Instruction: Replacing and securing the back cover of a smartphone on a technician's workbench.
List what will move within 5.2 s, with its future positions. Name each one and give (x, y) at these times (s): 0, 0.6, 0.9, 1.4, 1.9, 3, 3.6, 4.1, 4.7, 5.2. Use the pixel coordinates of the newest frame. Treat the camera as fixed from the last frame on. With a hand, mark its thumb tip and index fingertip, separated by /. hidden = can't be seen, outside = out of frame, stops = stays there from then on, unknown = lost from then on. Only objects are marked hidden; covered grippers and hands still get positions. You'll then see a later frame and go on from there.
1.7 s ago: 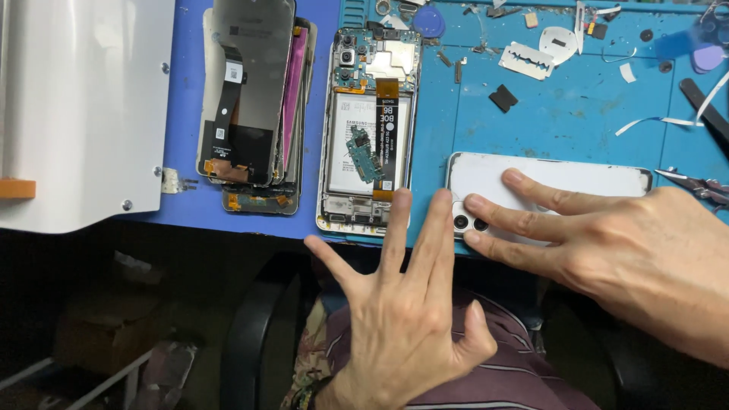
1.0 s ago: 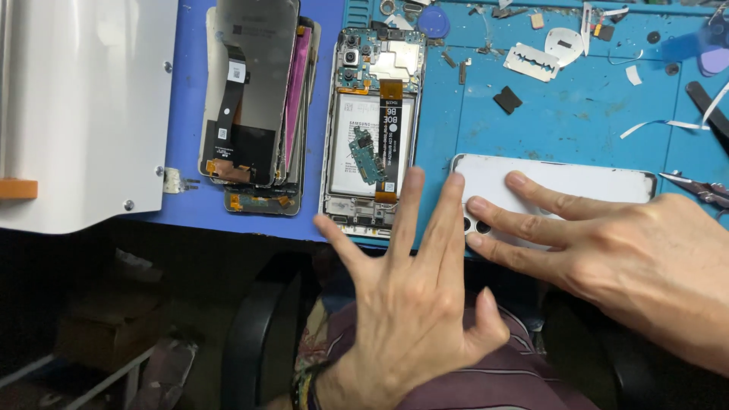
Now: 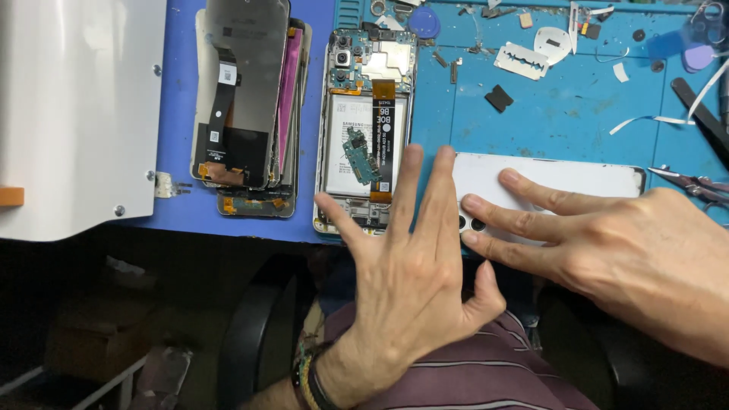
white smartphone with back cover: (544, 204) (547, 201) (556, 193) (570, 184) (566, 184) (542, 209) (545, 211) (543, 204) (541, 205) (541, 210)
left hand: (485, 269)/(455, 172) (496, 303)/(459, 198) (495, 258)/(469, 152) (497, 229)/(483, 142) (454, 236)/(456, 213) (496, 223)/(470, 211) (462, 327)/(429, 231) (480, 317)/(441, 229) (470, 324)/(440, 228) (465, 337)/(437, 236)
right hand: (563, 272)/(472, 233) (558, 269)/(465, 221) (564, 268)/(481, 221) (550, 250)/(501, 234) (555, 244)/(481, 216) (560, 274)/(488, 243) (555, 274)/(469, 242) (554, 253)/(468, 230) (553, 258)/(468, 231) (554, 260)/(465, 233)

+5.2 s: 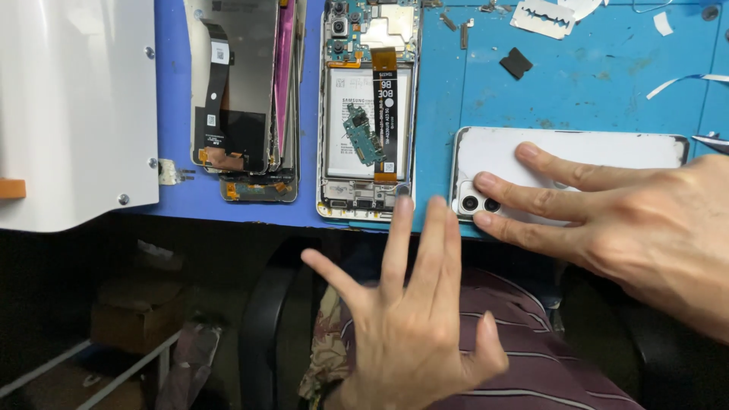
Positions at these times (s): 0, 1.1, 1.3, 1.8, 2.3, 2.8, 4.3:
left hand: (489, 318)/(456, 214) (517, 284)/(440, 191) (506, 303)/(451, 220) (487, 277)/(455, 182) (494, 305)/(458, 205) (483, 246)/(486, 160) (551, 259)/(481, 140)
right hand: (585, 234)/(486, 209) (577, 239)/(485, 207) (574, 235)/(481, 216) (576, 244)/(488, 209) (582, 235)/(485, 210) (569, 244)/(490, 211) (590, 263)/(494, 211)

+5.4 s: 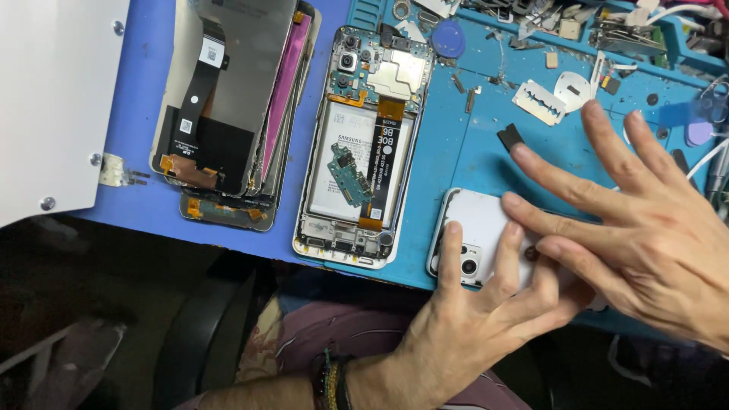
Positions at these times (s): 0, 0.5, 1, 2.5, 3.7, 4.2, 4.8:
left hand: (529, 286)/(591, 271) (536, 285)/(592, 266) (542, 286)/(597, 267) (538, 310)/(589, 279) (535, 302)/(594, 278) (534, 312)/(590, 280) (525, 305)/(591, 278)
right hand: (553, 249)/(513, 207) (568, 239)/(527, 210) (550, 237)/(516, 206) (488, 233)/(449, 192) (548, 247)/(515, 212) (500, 242)/(463, 210) (520, 244)/(486, 202)

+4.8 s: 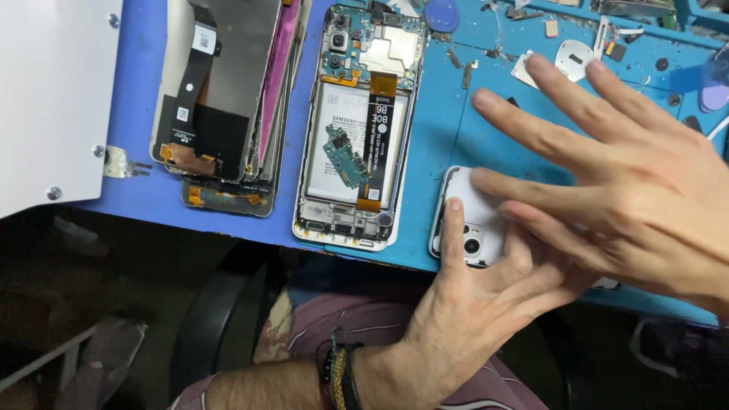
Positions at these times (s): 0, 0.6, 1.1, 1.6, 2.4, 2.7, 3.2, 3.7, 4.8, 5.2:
white smartphone with back cover: (533, 227) (532, 229) (534, 226) (532, 229) (540, 240) (543, 243) (542, 246) (542, 245) (537, 245) (539, 252)
left hand: (532, 285)/(601, 254) (539, 286)/(596, 255) (533, 281)/(599, 256) (536, 278)/(604, 250) (537, 290)/(603, 261) (537, 287)/(619, 264) (534, 284)/(615, 266) (549, 287)/(611, 269) (548, 300)/(612, 271) (559, 308)/(609, 282)
right hand: (525, 219)/(488, 177) (520, 221)/(478, 180) (547, 223)/(514, 184) (593, 223)/(560, 199) (579, 228)/(540, 196) (623, 241)/(591, 208) (632, 251)/(596, 215) (613, 250)/(582, 210) (668, 281)/(653, 236) (648, 291)/(651, 249)

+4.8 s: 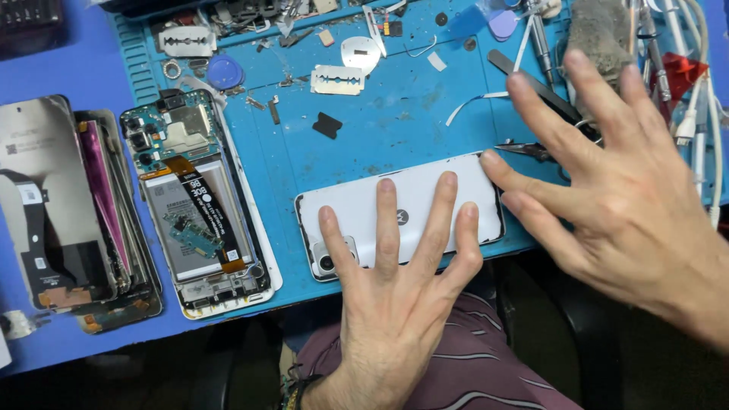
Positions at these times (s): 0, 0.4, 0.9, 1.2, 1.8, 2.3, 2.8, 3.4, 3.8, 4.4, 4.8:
left hand: (443, 259)/(468, 212) (456, 262)/(472, 222) (451, 259)/(473, 223) (460, 255)/(476, 222) (460, 264)/(479, 217) (465, 273)/(491, 231) (468, 269)/(490, 227) (464, 265)/(490, 224) (457, 266)/(489, 224) (461, 264)/(491, 222) (463, 264)/(491, 225)
right hand: (519, 199)/(492, 162) (503, 216)/(488, 177) (514, 198)/(499, 162) (513, 225)/(508, 185) (518, 259)/(511, 215) (518, 213)/(498, 179) (520, 230)/(504, 193) (522, 264)/(508, 228) (528, 264)/(509, 225) (517, 280)/(506, 237) (521, 284)/(512, 245)

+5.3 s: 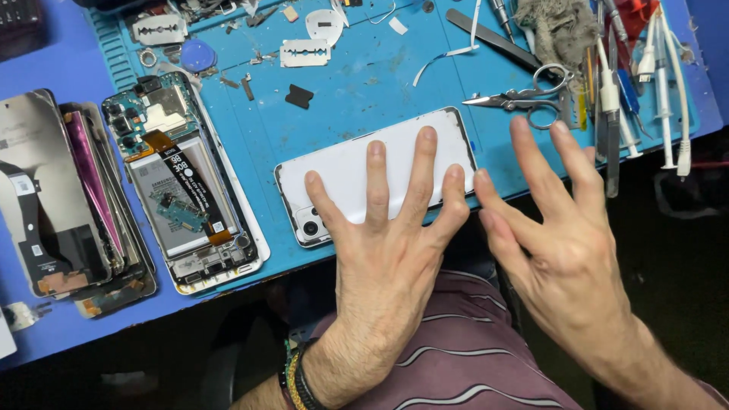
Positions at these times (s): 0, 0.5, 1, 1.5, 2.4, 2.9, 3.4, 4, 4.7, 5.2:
left hand: (434, 217)/(453, 169) (435, 219)/(453, 171) (439, 217)/(453, 168) (440, 214)/(455, 166) (447, 211)/(459, 162) (443, 211)/(459, 161) (437, 209)/(454, 165) (395, 253)/(447, 159) (333, 282)/(394, 203) (333, 277)/(394, 202)
right hand: (486, 220)/(475, 183) (487, 213)/(477, 173) (482, 181)/(464, 149) (462, 131)/(444, 98) (464, 126)/(448, 93) (478, 154)/(459, 115) (468, 153)/(456, 115) (496, 217)/(473, 185) (496, 224)/(449, 204) (532, 206)/(480, 190)

